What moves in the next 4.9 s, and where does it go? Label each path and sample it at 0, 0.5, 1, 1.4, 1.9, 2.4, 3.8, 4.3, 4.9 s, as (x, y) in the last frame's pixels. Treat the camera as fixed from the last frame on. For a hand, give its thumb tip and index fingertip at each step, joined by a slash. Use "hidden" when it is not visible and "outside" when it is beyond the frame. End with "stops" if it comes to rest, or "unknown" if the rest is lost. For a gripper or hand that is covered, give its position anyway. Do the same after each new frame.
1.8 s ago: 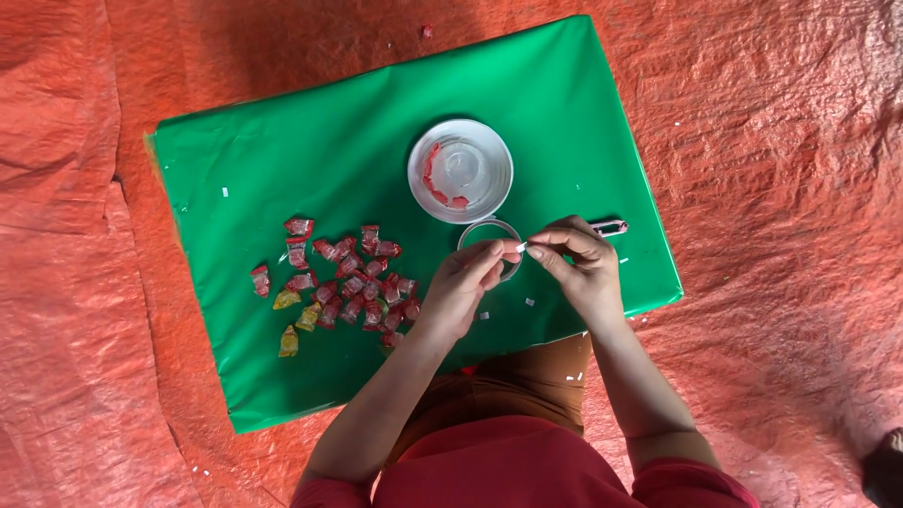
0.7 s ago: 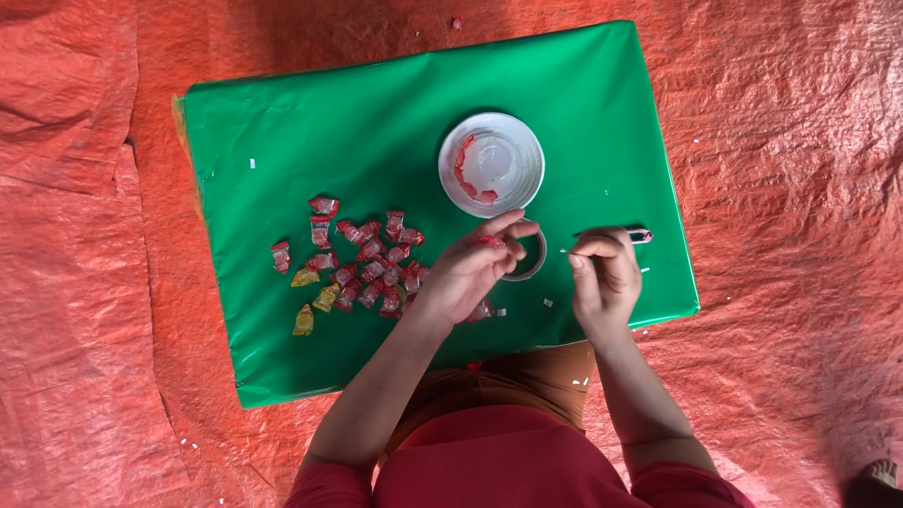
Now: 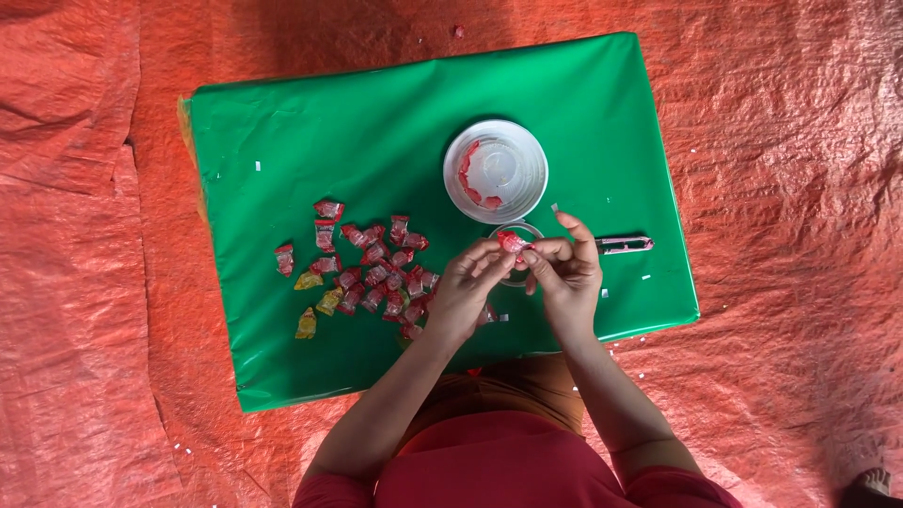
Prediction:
small piece of white tape: (555, 209) (533, 252) (522, 263) hidden hidden hidden hidden hidden hidden
left hand: (515, 262)/(518, 249) (502, 254)/(500, 231) (501, 257)/(501, 238) (512, 253)/(511, 238) (511, 253)/(509, 240) (506, 247)/(501, 234) (516, 270)/(512, 232) (516, 263)/(484, 207) (512, 259)/(477, 209)
right hand: (528, 253)/(559, 215) (544, 258)/(542, 252) (530, 262)/(529, 257) (518, 263)/(518, 262) (518, 263)/(518, 258) (534, 254)/(533, 253) (524, 261)/(546, 226) (529, 258)/(540, 246) (517, 257)/(518, 251)

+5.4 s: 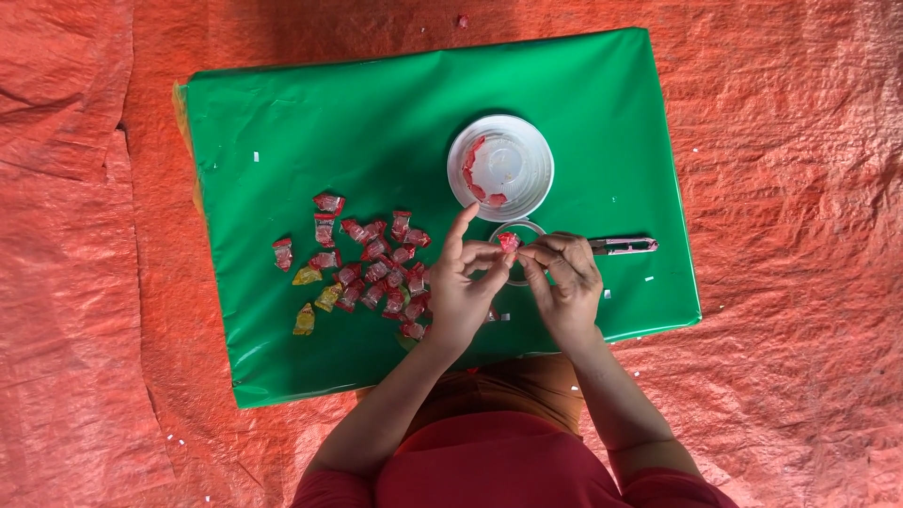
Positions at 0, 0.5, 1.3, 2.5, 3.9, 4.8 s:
clear plastic cup decorated with red candies: (498, 167) (498, 167) (498, 167) (486, 170) (482, 166) (477, 176)
red wrapped candy: (509, 243) (507, 243) (538, 302) (501, 206) (477, 199) (470, 202)
left hand: (511, 260)/(473, 204) (509, 260)/(473, 206) (528, 309)/(511, 289) (461, 220)/(430, 162) (469, 209)/(440, 129) (468, 215)/(455, 111)
right hand: (520, 250)/(522, 250) (521, 250)/(522, 250) (540, 302)/(532, 286) (510, 202)/(512, 196) (492, 197)/(490, 192) (472, 210)/(489, 129)

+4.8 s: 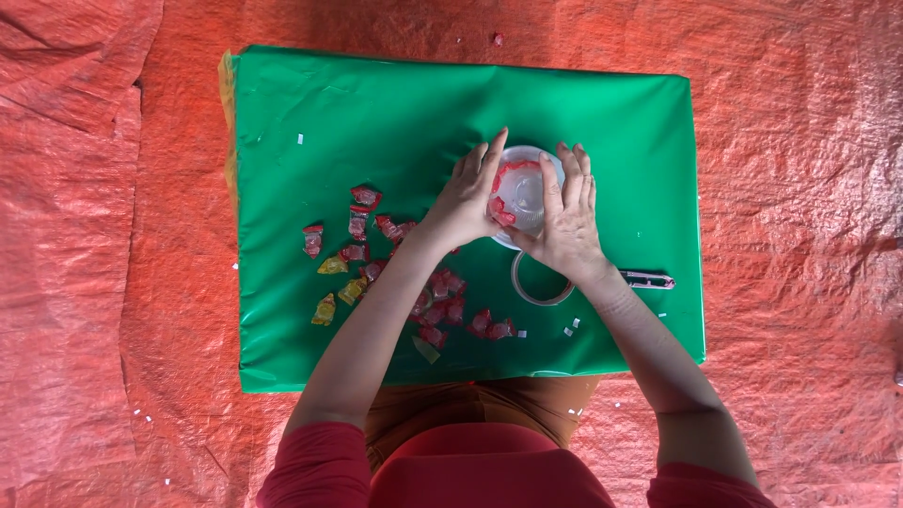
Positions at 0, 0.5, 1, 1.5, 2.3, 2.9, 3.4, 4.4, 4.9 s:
red wrapped candy: (505, 217) (512, 221) (513, 220) (519, 219) (535, 224) stops
red wrapped candy: (501, 330) (501, 330) (501, 330) (501, 330) (501, 330) (501, 330) (501, 330) (509, 323) (528, 301)
left hand: (498, 230)/(507, 127) (481, 184)/(493, 159) (481, 192)/(489, 165) (495, 200)/(498, 173) (501, 206)/(503, 186) (499, 204)/(499, 181) (499, 203)/(503, 186) (508, 331)/(508, 318) (530, 319)/(523, 290)
right hand: (505, 225)/(540, 150) (505, 227)/(550, 159) (509, 224)/(550, 152) (512, 229)/(544, 157) (529, 235)/(562, 157) (533, 230)/(560, 160) (547, 214)/(560, 164) (571, 304)/(570, 298) (539, 302)/(540, 300)

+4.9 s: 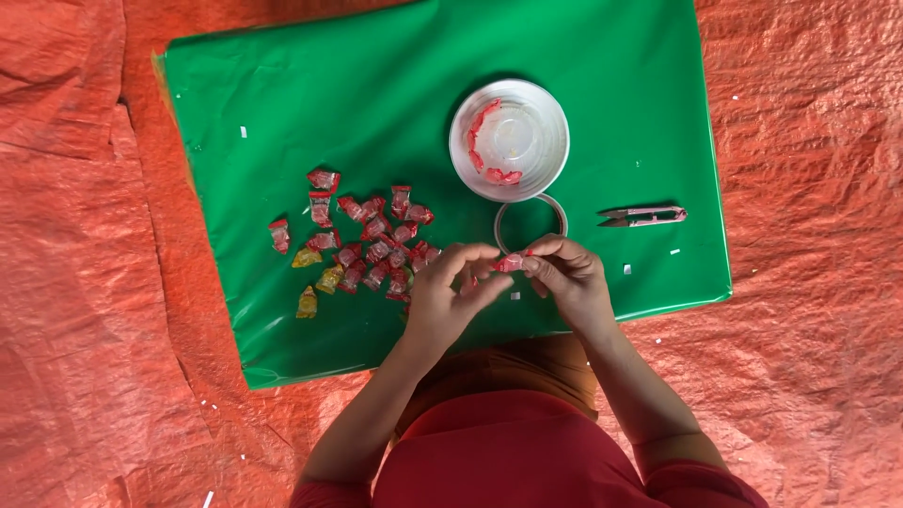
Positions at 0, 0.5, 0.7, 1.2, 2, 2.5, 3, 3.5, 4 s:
roll of white tape: (531, 227) (531, 227) (531, 227) (534, 230) (513, 234) (495, 210) (518, 209) (515, 197) (506, 211)
pink and black thread snips: (643, 216) (643, 216) (643, 216) (643, 216) (643, 216) (643, 216) (643, 216) (650, 226) (562, 251)
red wrapped candy: (509, 262) (508, 260) (496, 275) (495, 257) hidden hidden hidden hidden hidden
left hand: (510, 283)/(498, 252) (473, 248)/(488, 232) (492, 265)/(497, 253) (501, 272)/(491, 248) (538, 275)/(532, 259) (526, 256)/(526, 236) (529, 248)/(534, 228) (524, 241)/(536, 212) (504, 259)/(516, 238)
right hand: (526, 260)/(527, 257) (526, 257)/(524, 257) (505, 280)/(499, 275) (555, 254)/(552, 250) (538, 256)/(543, 243) (525, 238)/(537, 222) (536, 230)/(543, 219) (655, 233)/(646, 210) (560, 270)/(552, 236)

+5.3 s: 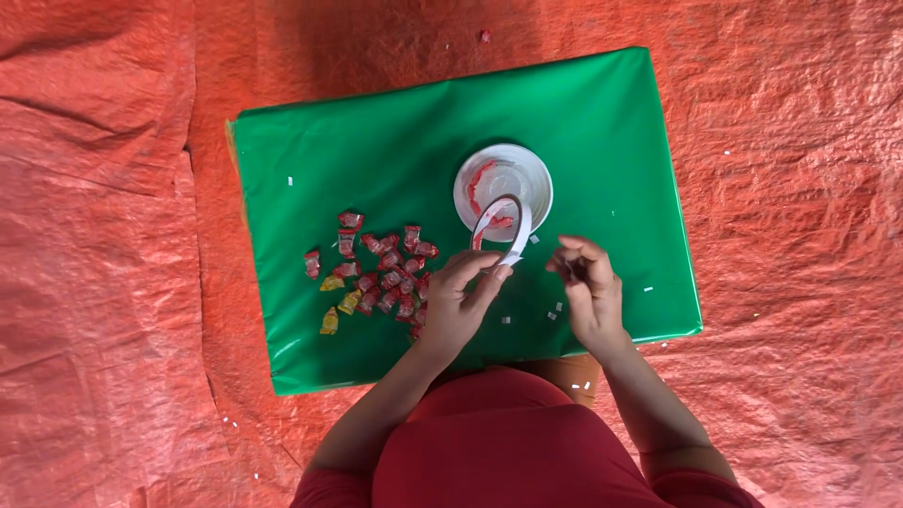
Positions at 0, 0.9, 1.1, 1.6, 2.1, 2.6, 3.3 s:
roll of white tape: (502, 233) (525, 235) (535, 239) (556, 266) stops
pink and black thread snips: (567, 267) (557, 263) (566, 268) (621, 281) (603, 267) (619, 255) (619, 255)
small piece of white tape: hidden hidden hidden (610, 272) (555, 257) (518, 263) (534, 257)
left hand: (504, 272)/(510, 261) (526, 271)/(531, 261) (538, 274)/(542, 266) (569, 292)/(577, 270) (553, 256)/(552, 253) (510, 269)/(514, 263) (479, 268)/(470, 247)
right hand: (570, 274)/(562, 241) (545, 273)/(543, 250) (557, 276)/(552, 256) (609, 292)/(617, 269) (585, 275)/(597, 248) (529, 274)/(533, 257) (542, 254)/(541, 254)

